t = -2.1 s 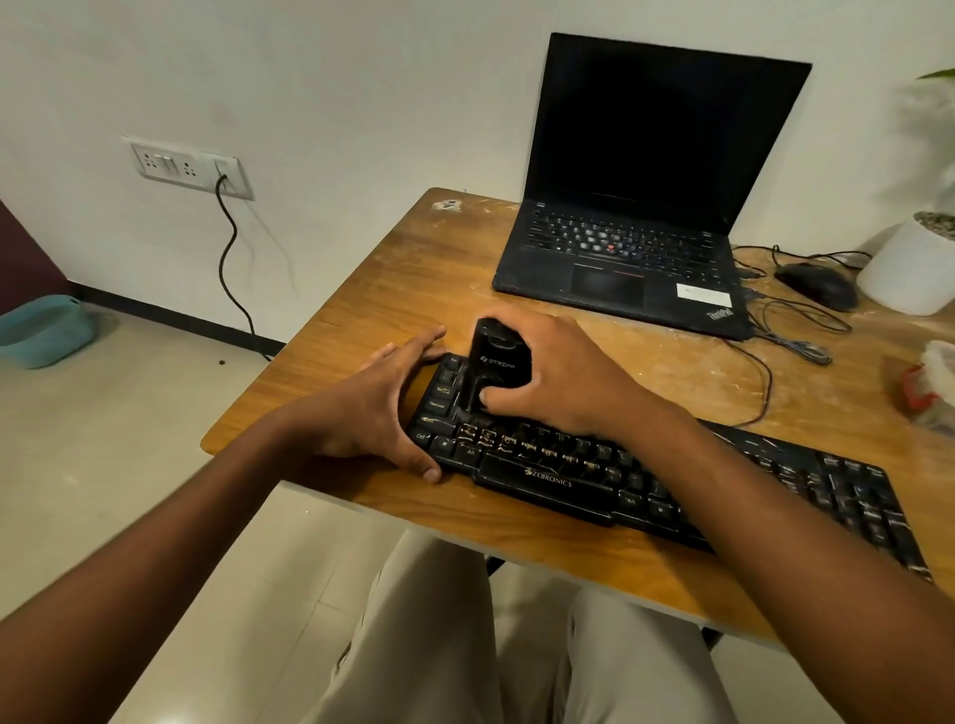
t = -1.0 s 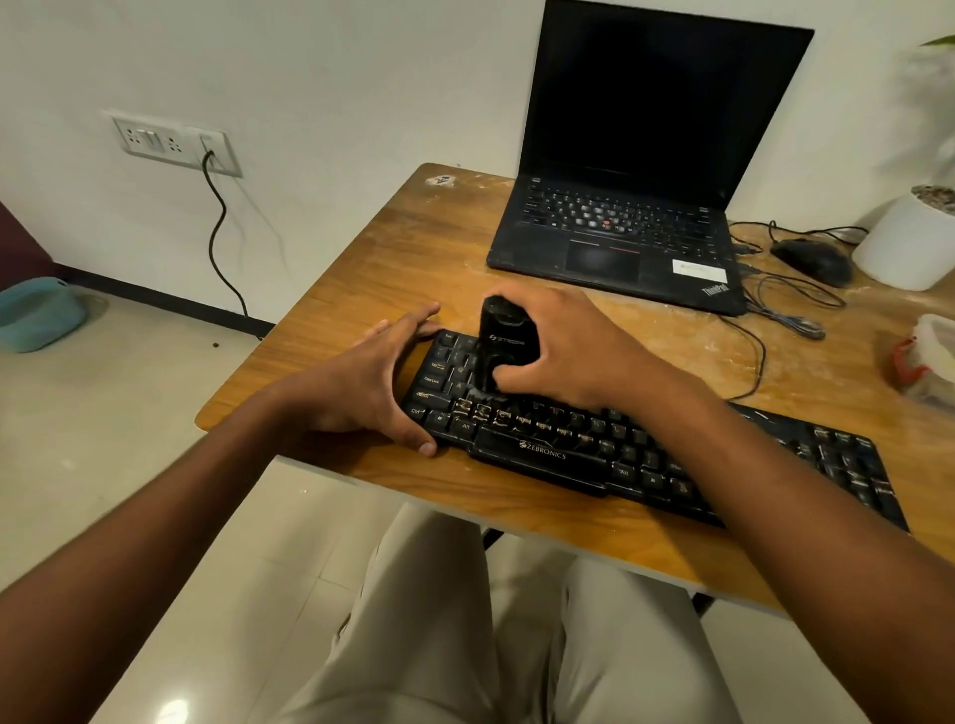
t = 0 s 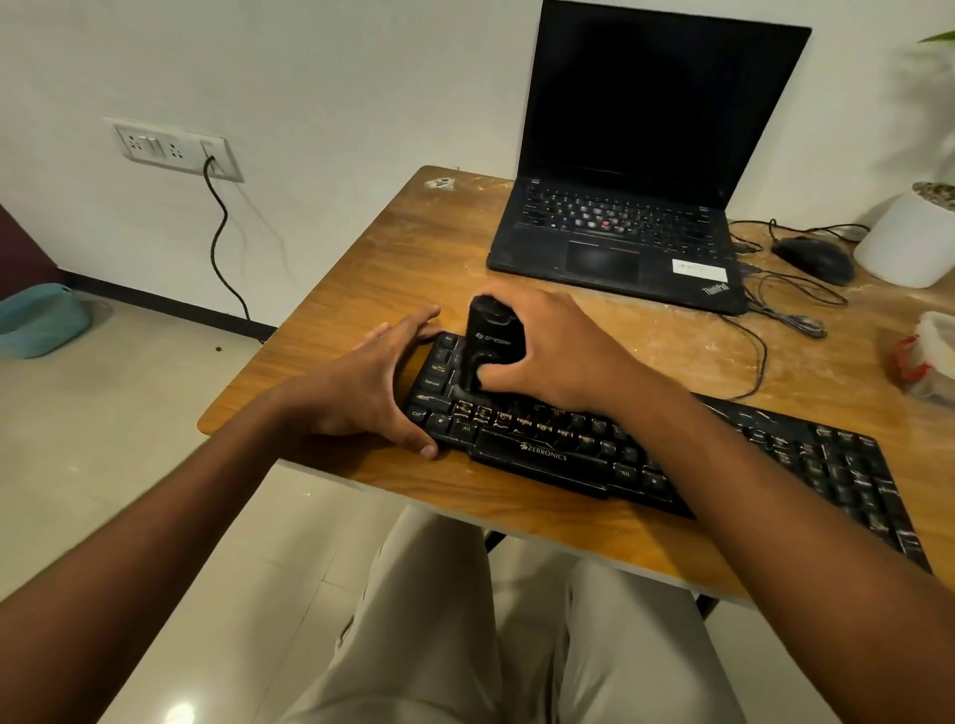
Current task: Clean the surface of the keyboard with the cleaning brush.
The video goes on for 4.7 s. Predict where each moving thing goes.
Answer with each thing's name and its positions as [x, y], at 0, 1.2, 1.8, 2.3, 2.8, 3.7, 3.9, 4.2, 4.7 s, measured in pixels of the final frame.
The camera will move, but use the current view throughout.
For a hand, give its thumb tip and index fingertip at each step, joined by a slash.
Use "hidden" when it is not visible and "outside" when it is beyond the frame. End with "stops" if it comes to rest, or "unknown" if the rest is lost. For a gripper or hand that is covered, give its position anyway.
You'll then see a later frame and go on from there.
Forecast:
black cleaning brush: [491, 346] [463, 359] [506, 365] [536, 366] [544, 369] [498, 363] [537, 358] [488, 364] [495, 357]
right hand: [475, 376]/[468, 317] [452, 392]/[435, 329] [493, 394]/[482, 341] [523, 396]/[509, 341] [531, 399]/[519, 344] [483, 391]/[474, 336] [526, 388]/[514, 336] [472, 393]/[464, 339] [478, 385]/[472, 329]

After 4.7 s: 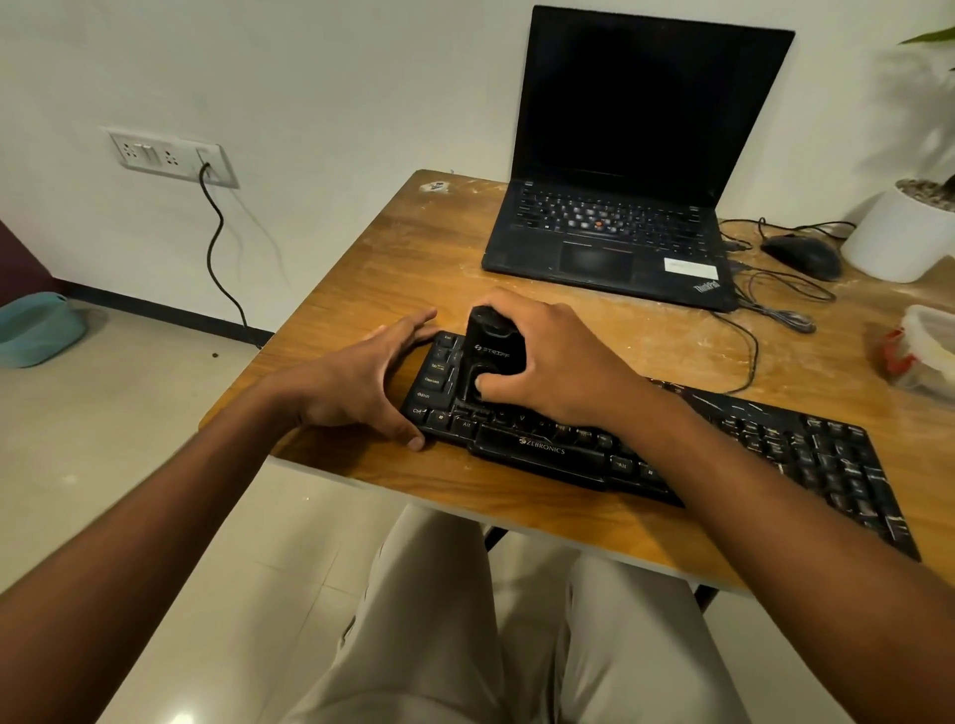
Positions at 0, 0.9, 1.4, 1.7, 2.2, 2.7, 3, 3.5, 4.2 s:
black cleaning brush: [491, 355] [495, 342] [491, 342] [458, 369] [449, 376] [482, 379] [478, 351] [464, 352] [444, 360]
left hand: [420, 454]/[444, 311] [420, 452]/[443, 311] [421, 453]/[444, 311] [421, 451]/[451, 322] [408, 446]/[446, 335] [408, 446]/[443, 316] [411, 446]/[447, 318] [410, 449]/[448, 326] [413, 447]/[451, 332]
right hand: [475, 383]/[468, 328] [479, 370]/[474, 314] [474, 367]/[471, 306] [442, 396]/[427, 328] [435, 403]/[410, 334] [466, 408]/[453, 352] [460, 379]/[452, 324] [452, 377]/[436, 326] [426, 387]/[419, 326]

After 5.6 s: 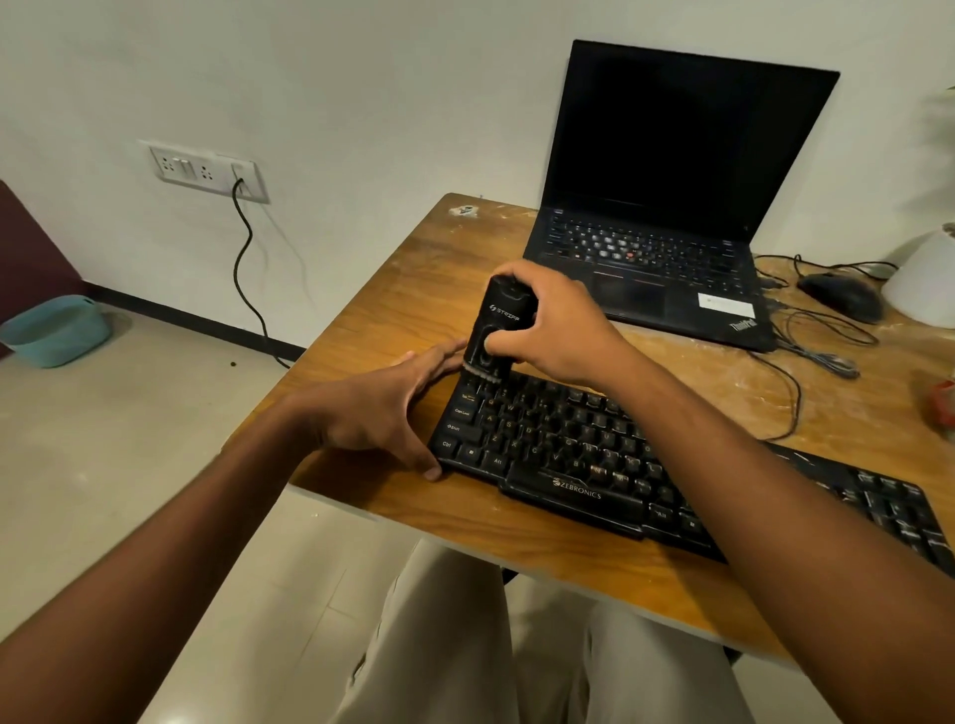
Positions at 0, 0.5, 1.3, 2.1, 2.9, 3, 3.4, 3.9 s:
black cleaning brush: [500, 325] [507, 340] [530, 322] [538, 324] [547, 330] [545, 332] [552, 325] [548, 339]
right hand: [485, 341]/[485, 284] [498, 361]/[483, 303] [518, 348]/[516, 292] [523, 354]/[517, 299] [535, 362]/[527, 318] [534, 363]/[526, 320] [536, 359]/[538, 297] [536, 374]/[537, 312]

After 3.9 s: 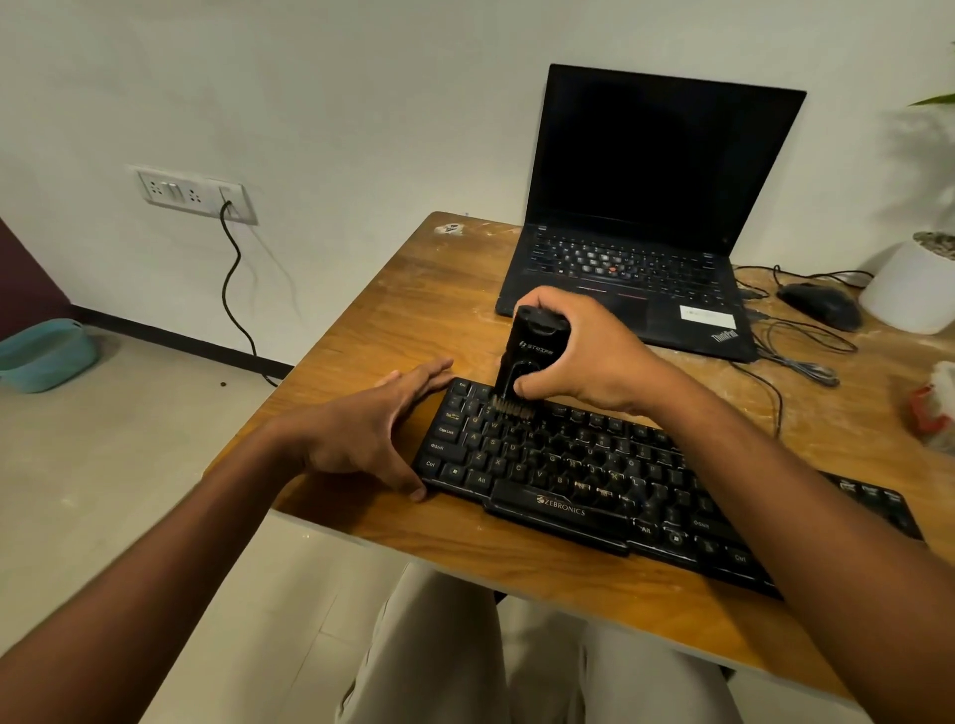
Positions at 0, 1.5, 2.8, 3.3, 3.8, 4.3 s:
black cleaning brush: [530, 357] [482, 352] [535, 351] [548, 359] [536, 395] [548, 388]
right hand: [519, 391]/[518, 330] [467, 389]/[464, 328] [518, 390]/[521, 329] [531, 396]/[535, 332] [525, 425]/[520, 364] [539, 422]/[532, 361]

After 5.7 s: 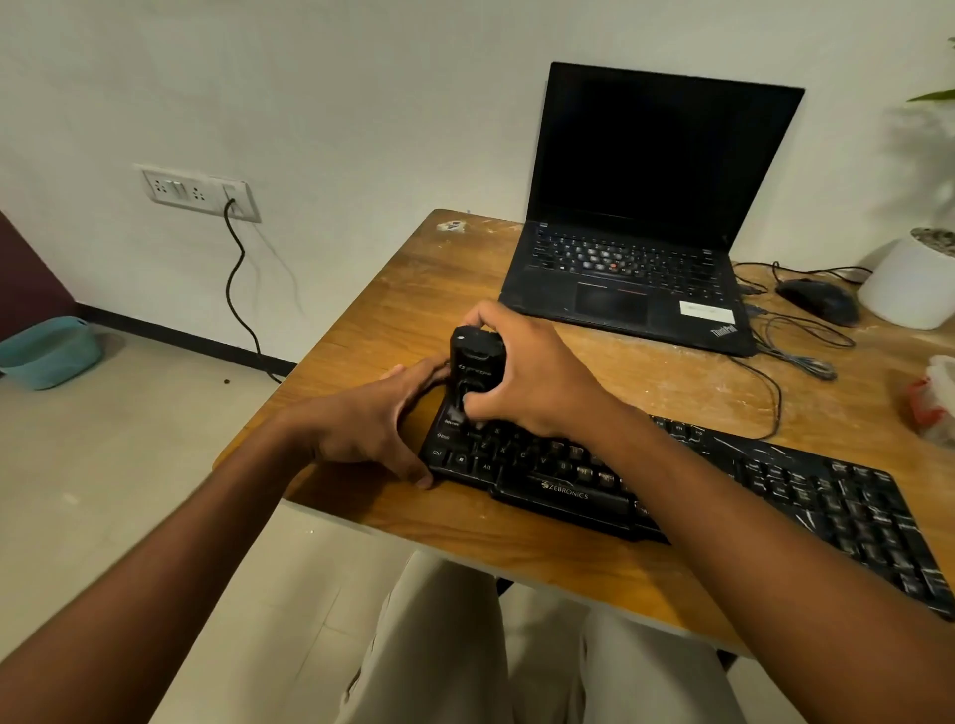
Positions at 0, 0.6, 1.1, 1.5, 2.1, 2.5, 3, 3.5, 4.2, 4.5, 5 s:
black cleaning brush: [476, 375] [514, 370] [523, 398] [541, 402] [551, 385] [533, 393] [497, 387] [458, 407] [478, 380] [506, 384] [528, 386]
right hand: [464, 408]/[461, 344] [496, 402]/[501, 343] [511, 430]/[514, 369] [528, 433]/[528, 371] [533, 416]/[540, 356] [516, 426]/[516, 362] [480, 419]/[481, 350] [446, 437]/[441, 369] [464, 411]/[466, 345] [487, 416]/[491, 353] [507, 419]/[515, 356]

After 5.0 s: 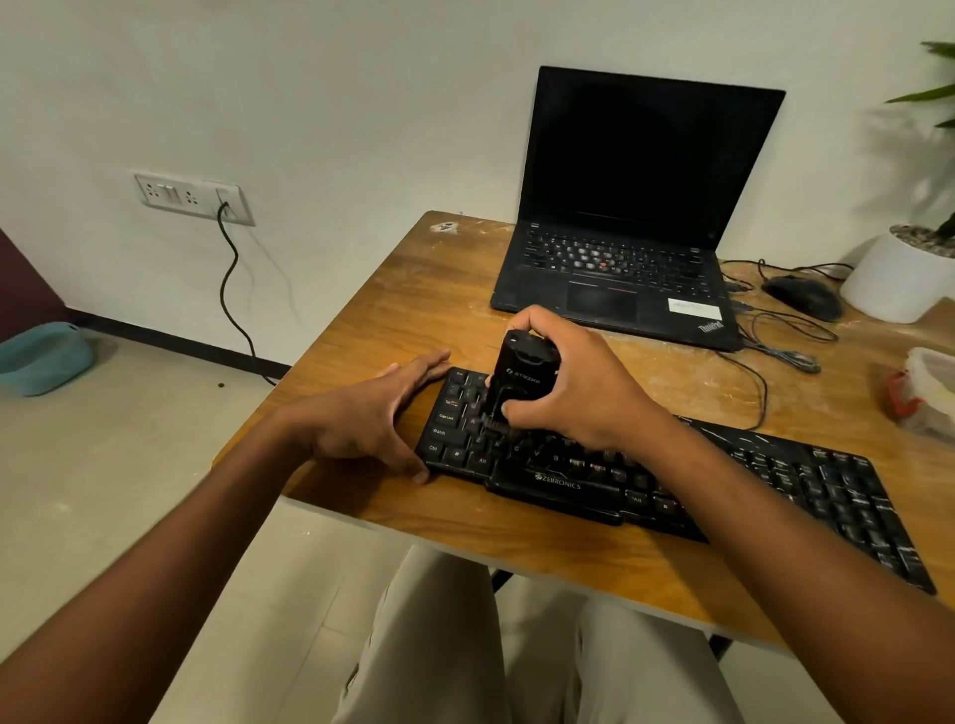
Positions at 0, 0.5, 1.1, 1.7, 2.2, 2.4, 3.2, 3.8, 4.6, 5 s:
black cleaning brush: [521, 381] [535, 387] [528, 404] [542, 393] [607, 349] [615, 343] [559, 362] [579, 357] [590, 342] [608, 348]
left hand: [426, 487]/[456, 350] [425, 485]/[456, 349] [425, 485]/[454, 350] [429, 487]/[456, 349] [429, 487]/[462, 344] [467, 478]/[498, 335] [503, 503]/[525, 365] stops
right hand: [501, 413]/[508, 352] [521, 423]/[526, 359] [512, 441]/[510, 381] [526, 427]/[533, 373] [583, 375]/[602, 341] [590, 372]/[600, 317] [544, 387]/[552, 335] [562, 387]/[560, 328] [574, 375]/[578, 312] [591, 379]/[592, 314]

